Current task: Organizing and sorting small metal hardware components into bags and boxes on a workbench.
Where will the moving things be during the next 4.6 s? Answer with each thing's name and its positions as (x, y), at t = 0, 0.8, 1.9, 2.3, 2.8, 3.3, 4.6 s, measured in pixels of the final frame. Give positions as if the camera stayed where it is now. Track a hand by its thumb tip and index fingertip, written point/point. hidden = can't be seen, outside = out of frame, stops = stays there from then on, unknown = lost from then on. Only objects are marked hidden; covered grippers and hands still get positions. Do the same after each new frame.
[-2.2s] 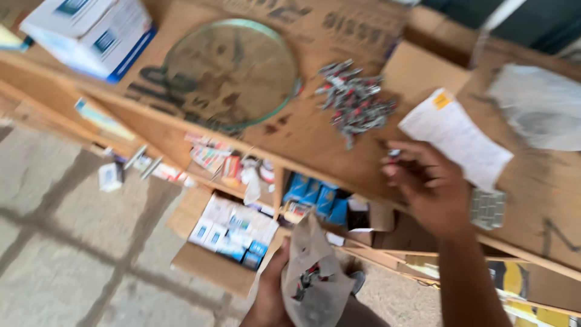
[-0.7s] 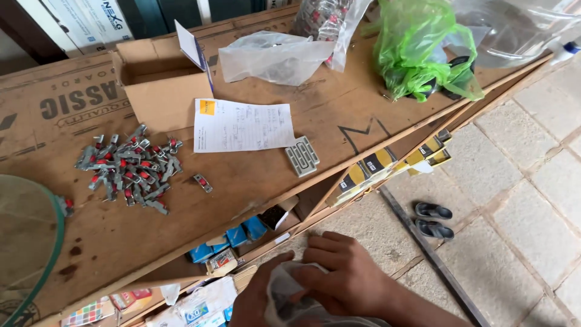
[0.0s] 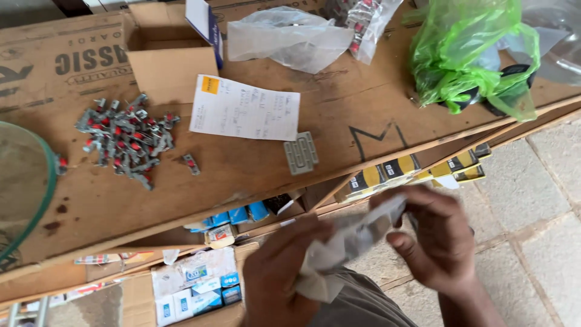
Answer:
small clear plastic bag of metal clips: (350, 241) (338, 79) hidden hidden (363, 98) stops
larger translucent plastic bag of clips: hidden hidden (270, 141) (266, 140) (227, 238) (194, 297) (219, 286)
left hand: (333, 261)/(326, 230) (346, 86)/(335, 63) outside outside (223, 263)/(232, 250) (214, 294)/(155, 293) (259, 298)/(253, 290)
right hand: (381, 238)/(395, 198) (371, 225)/(366, 209) (282, 156)/(279, 150) (272, 134)/(274, 130) (240, 228)/(239, 230) (238, 300)/(231, 293) (207, 310)/(201, 294)

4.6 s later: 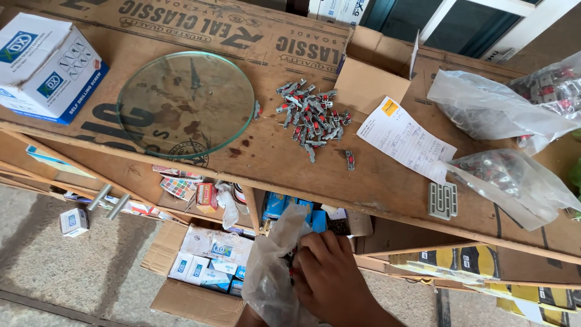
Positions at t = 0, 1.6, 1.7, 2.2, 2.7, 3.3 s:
larger translucent plastic bag of clips: (275, 271) hidden (258, 261) (283, 288) (277, 289) (276, 283)
right hand: (300, 282)/(303, 265) (350, 155)/(362, 132) (344, 157)/(350, 141) (300, 254)/(286, 259) (311, 269)/(290, 266) (301, 304)/(276, 265)

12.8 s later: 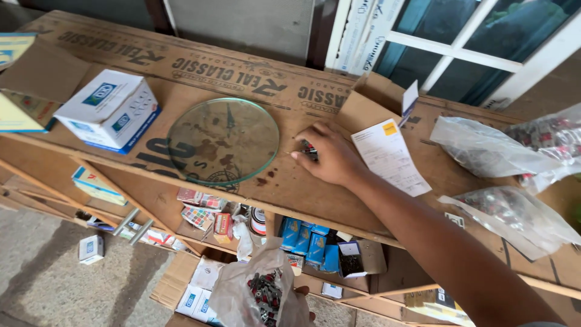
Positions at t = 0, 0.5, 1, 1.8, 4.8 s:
larger translucent plastic bag of clips: hidden hidden hidden (270, 299) (252, 299)
bunch of grey and red metal clips: (310, 150) (312, 162) (320, 155) (333, 146) (383, 145)
right hand: (295, 158)/(300, 134) (299, 171)/(308, 151) (305, 164)/(310, 153) (326, 150)/(328, 147) (392, 124)/(383, 131)

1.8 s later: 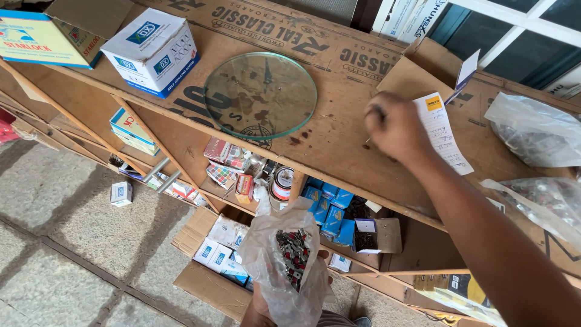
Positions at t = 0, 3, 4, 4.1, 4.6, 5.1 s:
larger translucent plastic bag of clips: (286, 262) (272, 257) (286, 268) (278, 269) (293, 263) outside
bunch of grey and red metal clips: (375, 115) (431, 121) (295, 259) (284, 265) (294, 269) hidden
left hand: (268, 263)/(297, 260) (247, 264)/(297, 257) (261, 261)/(286, 254) (272, 269)/(296, 261) (316, 312)/(336, 299) (386, 324)/(401, 307)
right hand: (367, 119)/(369, 116) (446, 98)/(436, 104) (328, 250)/(305, 237) (338, 265)/(314, 248) (350, 277)/(349, 266) outside

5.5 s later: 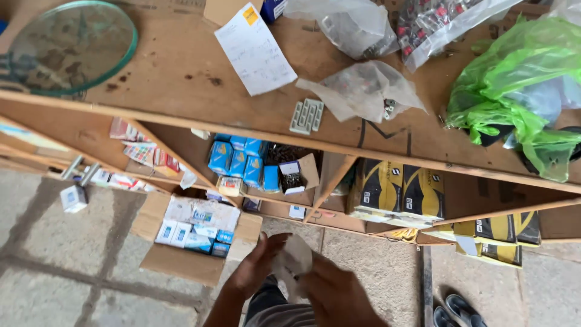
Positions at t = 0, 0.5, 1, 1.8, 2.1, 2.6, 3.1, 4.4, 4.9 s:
larger translucent plastic bag of clips: (292, 265) (333, 281) (258, 291) (155, 202) (132, 71) (178, 52) stops
bunch of grey and red metal clips: hidden hidden hidden hidden (126, 83) (156, 74) (156, 74) (156, 74) hidden
small open cardboard box of dark screws: (298, 175) (298, 175) (298, 175) (298, 175) (298, 175) (298, 175) (295, 181) hidden (191, 18)
left hand: (260, 233)/(290, 236) (317, 292)/(308, 262) (233, 293)/(257, 274) (115, 194)/(167, 175) (68, 144)/(101, 129) (197, 234)/(207, 232) (215, 232)/(222, 233) unknown
right hand: (305, 282)/(302, 282) (346, 301)/(349, 300) (270, 308)/(279, 305) (134, 212)/(143, 209) (137, 6)/(162, 16) (220, 84)/(225, 72) (301, 185)/(305, 189) unknown

